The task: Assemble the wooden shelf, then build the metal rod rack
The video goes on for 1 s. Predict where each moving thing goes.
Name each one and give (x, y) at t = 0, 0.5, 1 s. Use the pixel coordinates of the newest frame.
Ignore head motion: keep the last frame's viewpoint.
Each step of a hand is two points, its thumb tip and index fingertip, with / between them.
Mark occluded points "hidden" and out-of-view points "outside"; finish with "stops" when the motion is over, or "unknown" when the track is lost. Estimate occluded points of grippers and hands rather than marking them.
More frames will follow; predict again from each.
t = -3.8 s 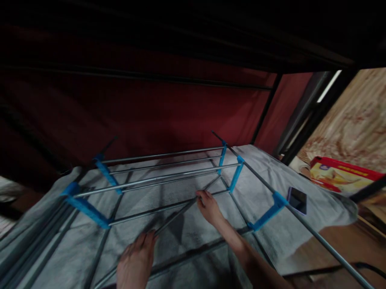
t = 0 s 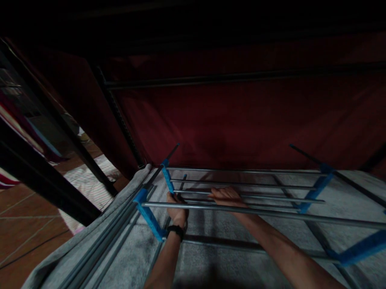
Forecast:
silver metal rod: (246, 197) (246, 196) (234, 196)
right hand: (211, 197)/(212, 198) (210, 192)/(217, 196) (221, 196)/(218, 191)

